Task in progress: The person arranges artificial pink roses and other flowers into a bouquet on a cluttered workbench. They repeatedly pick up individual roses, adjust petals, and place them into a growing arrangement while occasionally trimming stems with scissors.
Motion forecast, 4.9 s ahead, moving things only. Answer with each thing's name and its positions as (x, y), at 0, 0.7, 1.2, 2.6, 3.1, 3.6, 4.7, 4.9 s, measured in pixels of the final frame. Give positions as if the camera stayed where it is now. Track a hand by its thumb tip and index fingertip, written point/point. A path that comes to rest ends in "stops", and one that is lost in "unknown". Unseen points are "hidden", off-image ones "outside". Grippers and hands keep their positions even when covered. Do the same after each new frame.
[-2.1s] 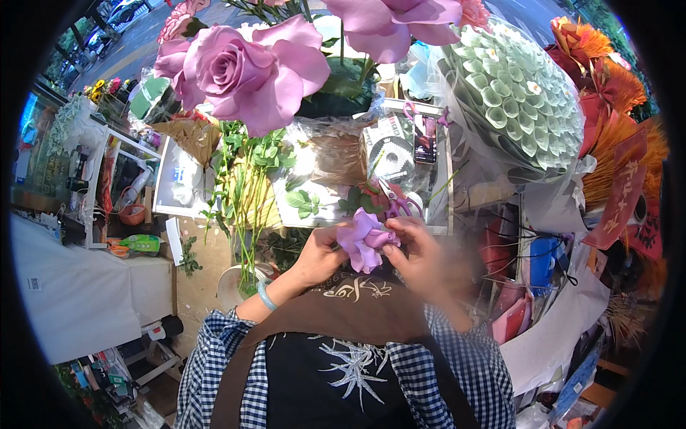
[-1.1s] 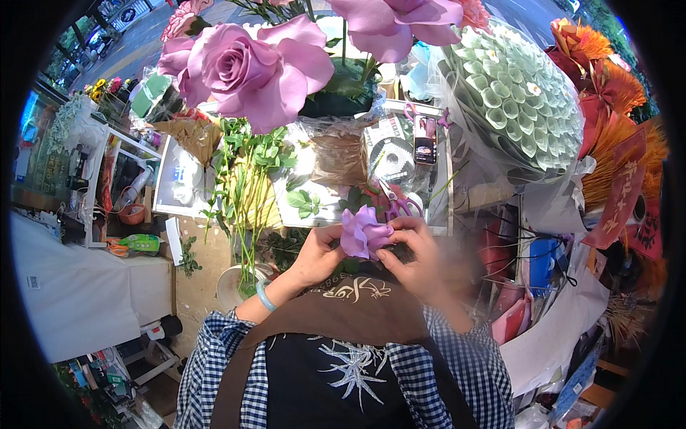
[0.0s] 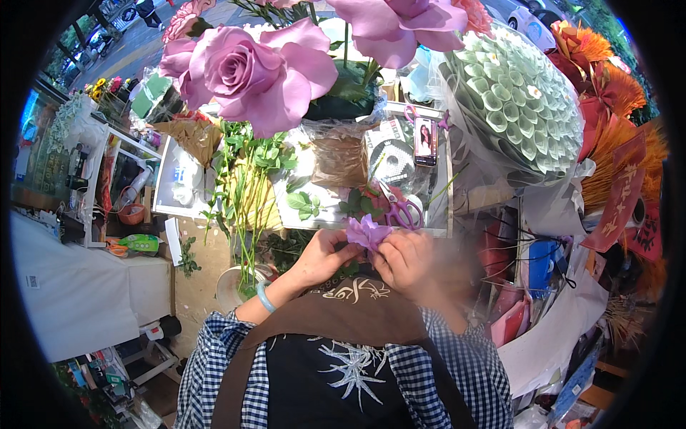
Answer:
lilac-pink rose: (368, 233) (369, 234) (369, 234) (370, 232) (375, 230) (372, 238) (373, 216) (346, 196)
left hand: (358, 247)/(362, 250) (361, 247)/(363, 250) (363, 247)/(364, 251) (361, 246)/(365, 250) (367, 243)/(370, 225) (362, 249)/(364, 235) (349, 238)/(354, 230) (343, 229)/(351, 224)
right hand: (379, 253)/(382, 246) (378, 254)/(379, 245) (379, 257)/(378, 244) (379, 260)/(372, 243) (360, 248)/(358, 233) (354, 257)/(350, 244) (386, 232)/(386, 213) (405, 224)/(403, 205)

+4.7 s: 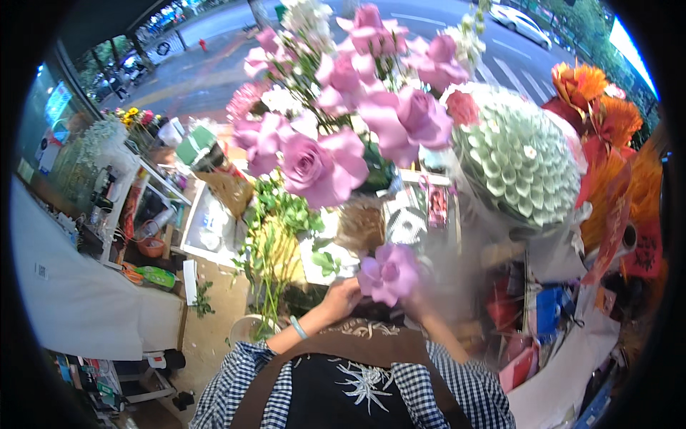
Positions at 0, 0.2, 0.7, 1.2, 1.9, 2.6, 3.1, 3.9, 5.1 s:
lilac-pink rose: (388, 273) (364, 257) (275, 231) (241, 223) (230, 245) (286, 283) (391, 268) (439, 243) (388, 14)
purple-handled scissors: hidden hidden (400, 289) (376, 307) (385, 306) (401, 279) hidden hidden hidden
left hand: (366, 292)/(371, 285) (361, 284)/(369, 280) (333, 267)/(335, 258) (324, 262)/(317, 249) (322, 264)/(321, 257) (345, 283)/(348, 269) (357, 301)/(361, 294) (372, 289)/(379, 277) (368, 271)/(369, 245)
right hand: (400, 289)/(399, 272) (417, 282)/(415, 265) (402, 303)/(409, 272) (371, 317)/(364, 303) (380, 308)/(370, 300) (401, 288)/(408, 269) (366, 306)/(368, 293) (384, 281)/(385, 274) (434, 131)/(436, 131)

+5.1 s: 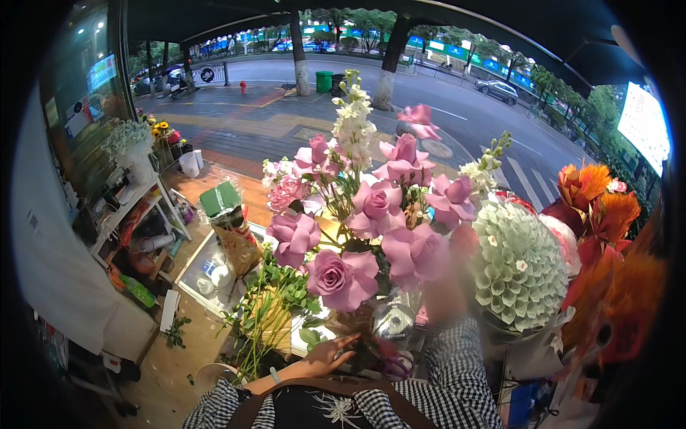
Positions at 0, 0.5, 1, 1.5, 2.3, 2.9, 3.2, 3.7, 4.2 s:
lilac-pink rose: (419, 121) (397, 116) (395, 128) (388, 139) (395, 131) hidden hidden hidden hidden
small lilac-pink rose: hidden hidden hidden hidden hidden hidden hidden (358, 355) (415, 370)
left hand: (353, 356)/(358, 333) (356, 354)/(361, 332) (356, 356)/(361, 333) (354, 359)/(359, 337) (333, 350)/(334, 333) (296, 296)/(289, 290) (280, 282)/(279, 278) (296, 369)/(297, 364) (329, 382)/(333, 377)
right hand: (438, 239)/(440, 238) (435, 250)/(437, 250) (433, 247)/(435, 247) (428, 244)/(430, 243) (439, 251)/(439, 248) (370, 382)/(369, 380) (344, 389)/(343, 388) (336, 374)/(334, 365) (363, 372)/(362, 368)

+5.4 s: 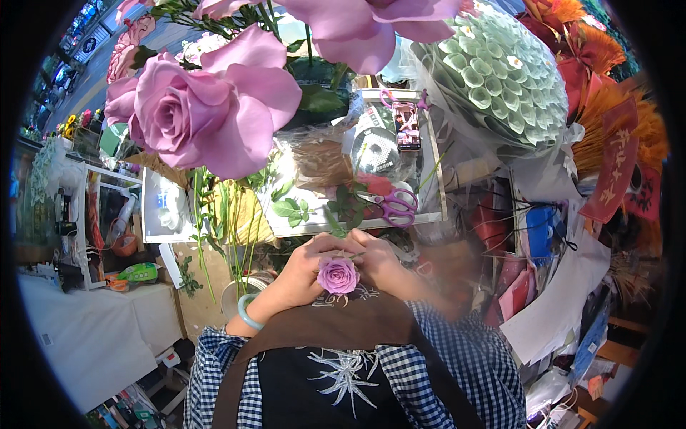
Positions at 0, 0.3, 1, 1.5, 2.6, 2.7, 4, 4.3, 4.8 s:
small lilac-pink rose: (338, 275) (331, 269) (353, 257) (346, 228) (342, 209) (343, 211) (342, 215) (343, 220) (342, 225)
left hand: (344, 274)/(356, 260) (339, 271)/(347, 265) (336, 262)/(341, 252) (327, 244)/(330, 229) (330, 230)/(332, 229) (329, 233)/(332, 230) (334, 234)/(343, 233) (338, 241)/(348, 231) (338, 243)/(349, 240)
right hand: (345, 265)/(344, 250) (339, 264)/(334, 253) (331, 265)/(336, 253) (343, 254)/(341, 238) (353, 228)/(354, 222) (355, 230)/(354, 219) (348, 235)/(349, 221) (346, 239)/(349, 230) (352, 231)/(350, 217)

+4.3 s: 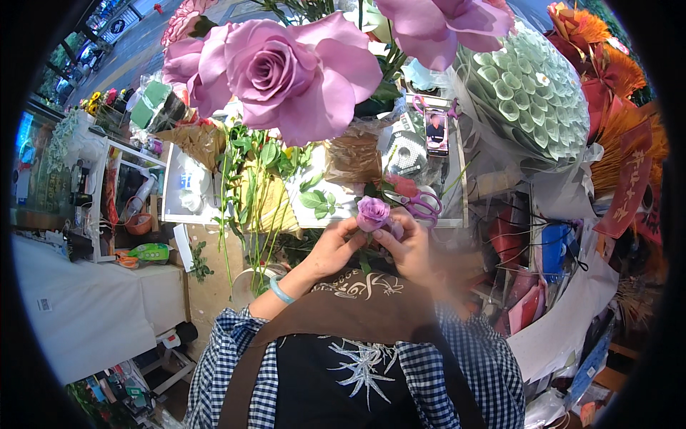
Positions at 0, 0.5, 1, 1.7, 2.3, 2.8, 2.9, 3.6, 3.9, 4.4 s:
small lilac-pink rose: (373, 213) (372, 219) (379, 227) (385, 239) (386, 248) (385, 237) (385, 234) (392, 234) (392, 236) (395, 228)
left hand: (366, 234)/(376, 225) (366, 235)/(377, 234) (373, 242)/(382, 239) (373, 253)/(381, 253) (373, 258)/(385, 254) (374, 248)/(382, 245) (373, 245)/(379, 242) (374, 249)/(376, 244) (375, 249)/(373, 244) (377, 243)/(369, 239)
right hand: (375, 232)/(378, 224) (381, 225)/(380, 212) (383, 241)/(382, 229) (395, 237)/(387, 214) (390, 240)/(384, 229) (392, 232)/(388, 222) (393, 229)/(389, 219) (401, 223)/(393, 218) (402, 224)/(397, 216) (404, 220)/(398, 211)

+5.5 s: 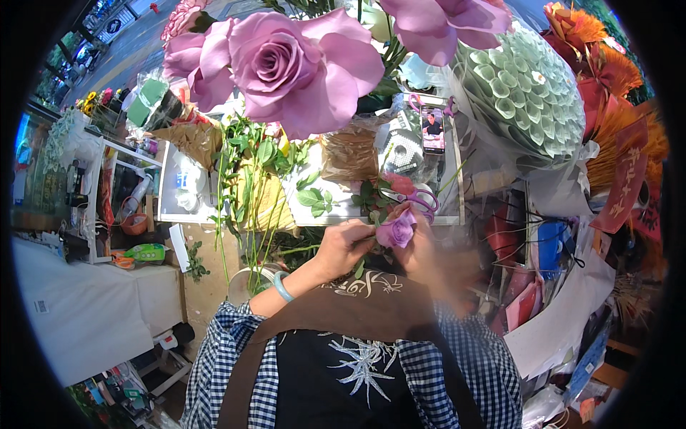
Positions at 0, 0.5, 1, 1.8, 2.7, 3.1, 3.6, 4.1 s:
small lilac-pink rose: (397, 228) (385, 210) (380, 206) (386, 207) (387, 213) (385, 218) stops
left hand: (372, 244)/(373, 233) (366, 228)/(366, 216) (363, 225)/(366, 213) (367, 228)/(366, 219) (366, 228)/(364, 224) stops
right hand: (410, 208)/(404, 205) (373, 229)/(382, 214) (379, 225)/(386, 219) (379, 224)/(378, 219) (378, 227)/(379, 210) (376, 231)/(374, 218) (380, 231)/(378, 224) (375, 235)/(372, 218)

